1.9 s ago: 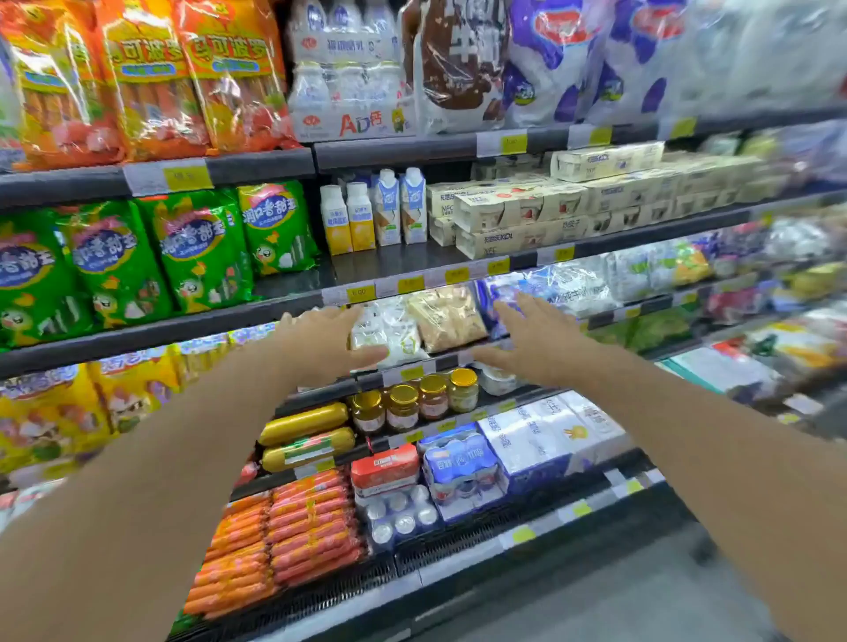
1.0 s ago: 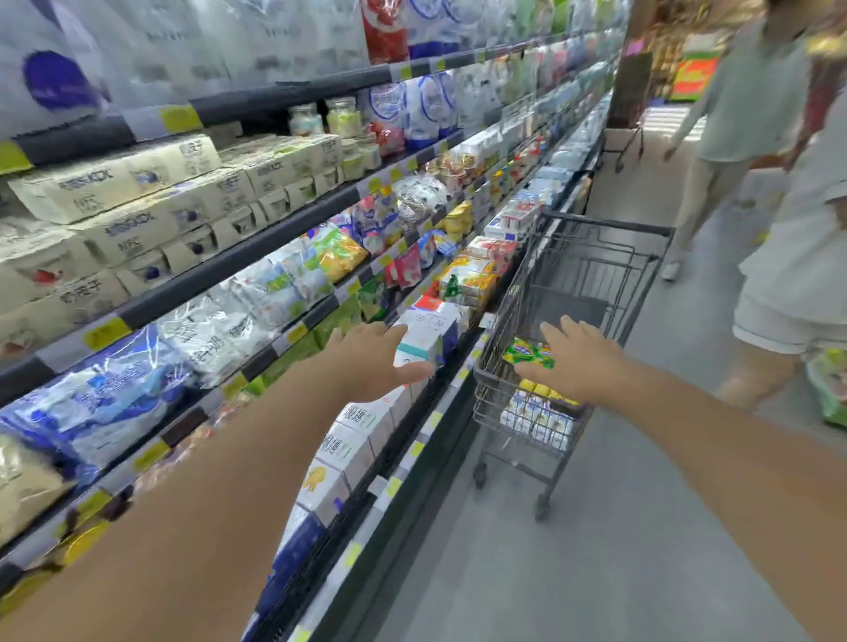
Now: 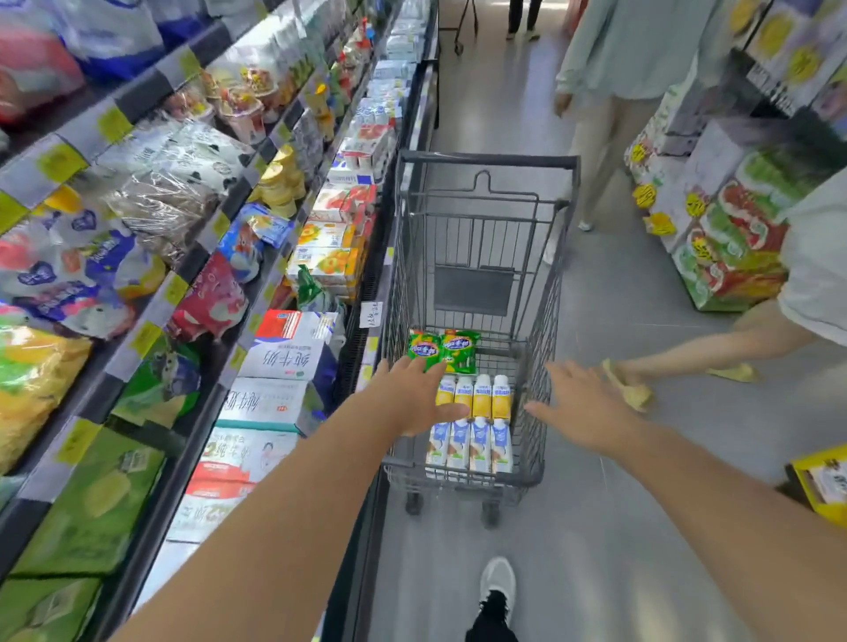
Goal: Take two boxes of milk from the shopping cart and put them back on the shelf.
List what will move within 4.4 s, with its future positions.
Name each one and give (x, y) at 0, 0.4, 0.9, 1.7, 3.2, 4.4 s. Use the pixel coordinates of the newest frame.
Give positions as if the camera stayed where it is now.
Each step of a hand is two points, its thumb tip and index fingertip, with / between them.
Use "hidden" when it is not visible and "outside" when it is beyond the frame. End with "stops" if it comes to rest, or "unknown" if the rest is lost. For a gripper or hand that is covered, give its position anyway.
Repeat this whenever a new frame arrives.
left hand: (467, 406)/(443, 358) (464, 397)/(445, 380) (453, 435)/(439, 433) (446, 441)/(427, 435) unknown
right hand: (527, 403)/(549, 363) (508, 388)/(523, 393) (488, 439)/(498, 444) (484, 443)/(497, 437) unknown

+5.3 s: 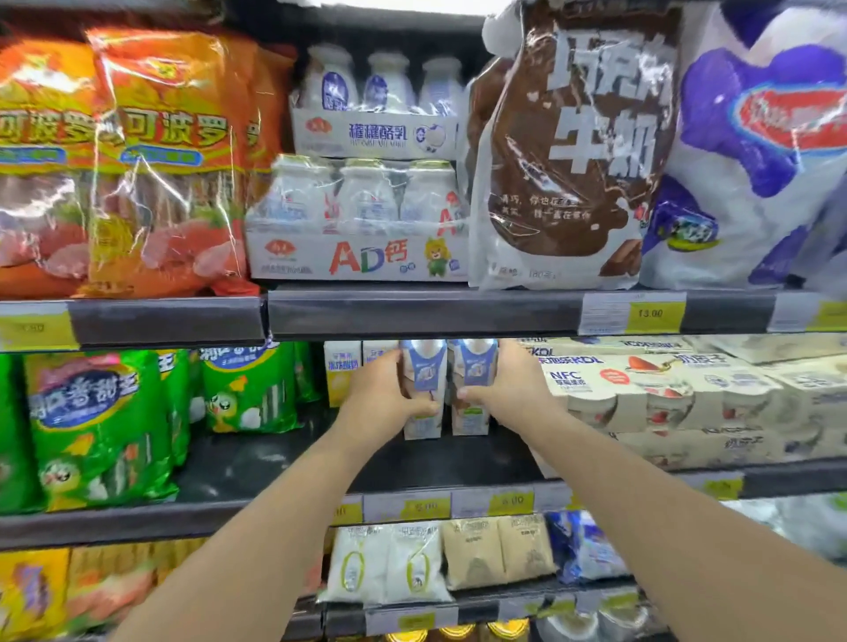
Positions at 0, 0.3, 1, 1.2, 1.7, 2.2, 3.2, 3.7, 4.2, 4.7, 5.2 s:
blue and white milk carton: (423, 387) (429, 383) (424, 363) stops
blue and white milk carton: (472, 384) (471, 384) (475, 363) stops
left hand: (440, 403)/(419, 374) (443, 404)/(428, 372) (432, 418)/(398, 392) (497, 454)/(485, 460) outside unknown
right hand: (458, 393)/(481, 365) (461, 393)/(483, 360) (459, 414)/(484, 385) (512, 455)/(517, 441) outside unknown

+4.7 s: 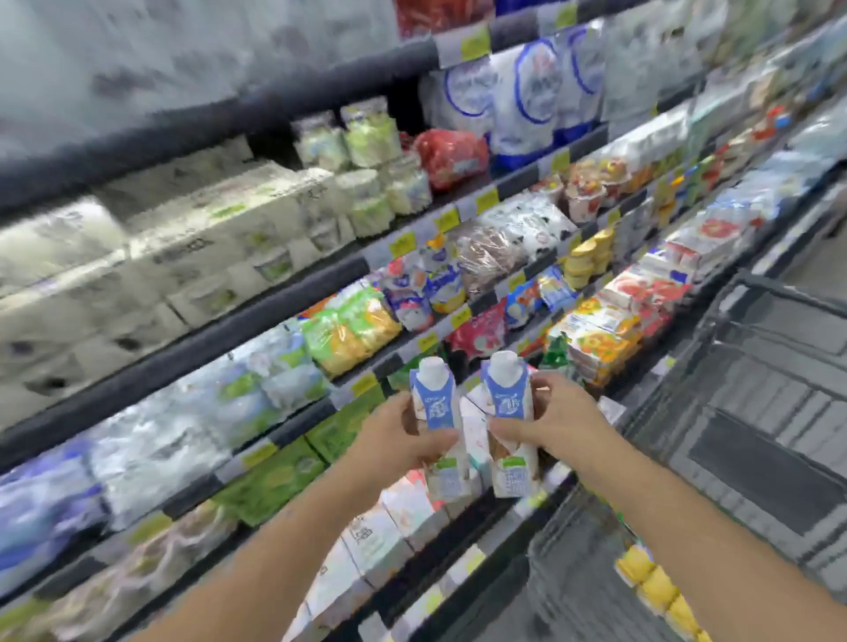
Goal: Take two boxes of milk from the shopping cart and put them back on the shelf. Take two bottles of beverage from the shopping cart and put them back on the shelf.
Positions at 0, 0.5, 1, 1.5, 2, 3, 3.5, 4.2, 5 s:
blue and white milk carton: (441, 430) outside outside outside outside outside outside hidden hidden
blue and white milk carton: (510, 425) outside outside outside outside outside outside hidden hidden
left hand: (458, 439)/(444, 416) outside outside outside outside outside outside outside (666, 582)/(650, 483)
right hand: (485, 427)/(512, 391) outside outside outside outside outside outside outside outside

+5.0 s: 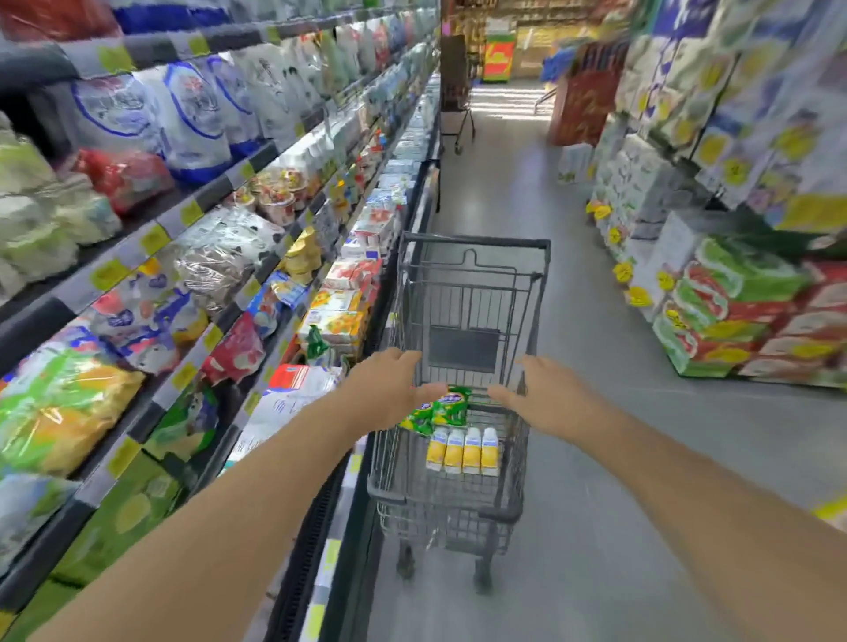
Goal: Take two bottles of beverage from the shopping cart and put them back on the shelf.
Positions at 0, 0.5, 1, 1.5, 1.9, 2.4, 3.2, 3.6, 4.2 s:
yellow and white drink bottle: (437, 449) (437, 449) (437, 449) (437, 449) (441, 455) (437, 375) (151, 370) hidden hidden
yellow and white drink bottle: (490, 451) (490, 451) (490, 451) (490, 451) (490, 451) (476, 370) (254, 308) hidden hidden
left hand: (445, 386)/(416, 352) (486, 366)/(462, 351) (455, 421)/(438, 422) (449, 446)/(434, 454) (449, 450)/(436, 464) (446, 377)/(439, 382) (195, 371)/(153, 368) unknown
right hand: (487, 386)/(519, 359) (515, 365)/(534, 364) (482, 406)/(492, 413) (481, 443)/(495, 452) (477, 451)/(495, 456) (470, 383)/(477, 377) (254, 341)/(245, 297) unknown

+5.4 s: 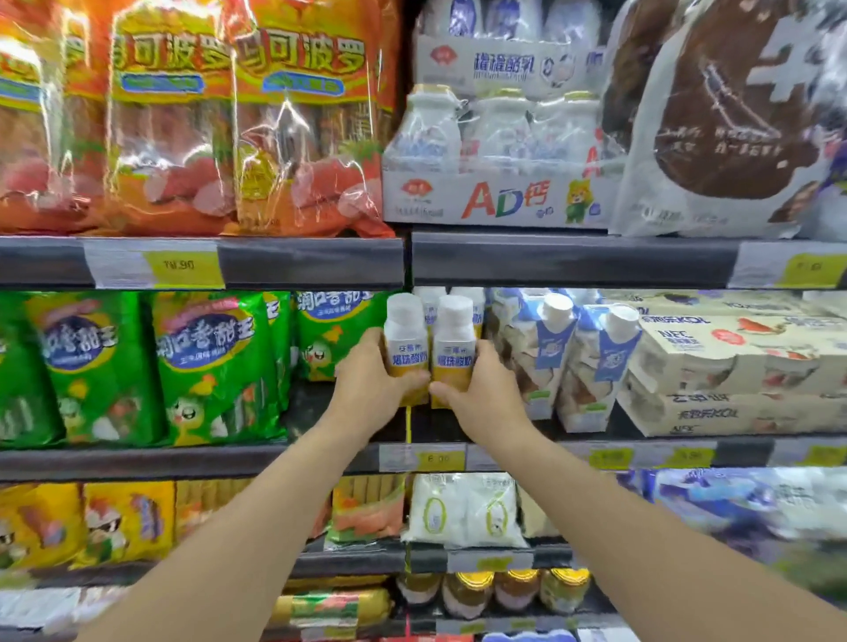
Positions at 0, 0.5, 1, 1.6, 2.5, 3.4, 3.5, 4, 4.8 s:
yellow and white drink bottle: (408, 349) (421, 343) (433, 337) stops
yellow and white drink bottle: (453, 351) (463, 344) (475, 339) stops
left hand: (426, 377)/(401, 347) (454, 372)/(416, 332) (464, 364)/(426, 329) (471, 366)/(427, 334) (454, 418)/(428, 392) unknown
right hand: (434, 384)/(453, 349) (446, 403)/(458, 357) (445, 394)/(476, 357) (440, 396)/(484, 354) (462, 438)/(484, 403) unknown

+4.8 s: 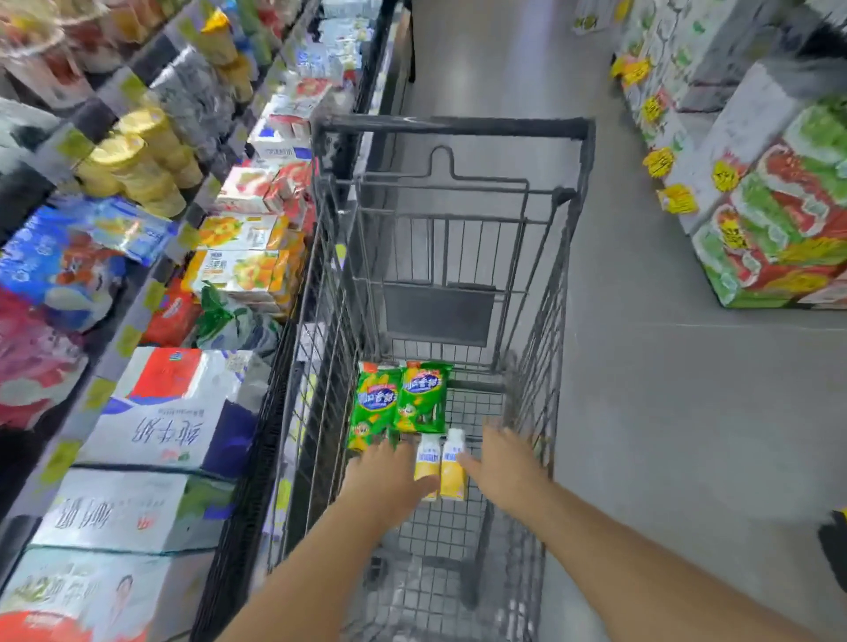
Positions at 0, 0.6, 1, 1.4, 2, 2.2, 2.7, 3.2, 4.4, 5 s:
yellow and white drink bottle: (427, 466) (429, 466) (426, 481) (403, 453) outside hidden hidden hidden hidden hidden
yellow and white drink bottle: (453, 465) (453, 465) (453, 479) (465, 438) outside hidden hidden hidden hidden hidden
left hand: (438, 475)/(405, 449) (437, 463)/(422, 467) (439, 472)/(426, 487) (421, 451)/(407, 467) outside unknown
right hand: (462, 452)/(485, 443) (444, 463)/(460, 466) (436, 479)/(452, 481) (446, 451)/(464, 444) outside unknown

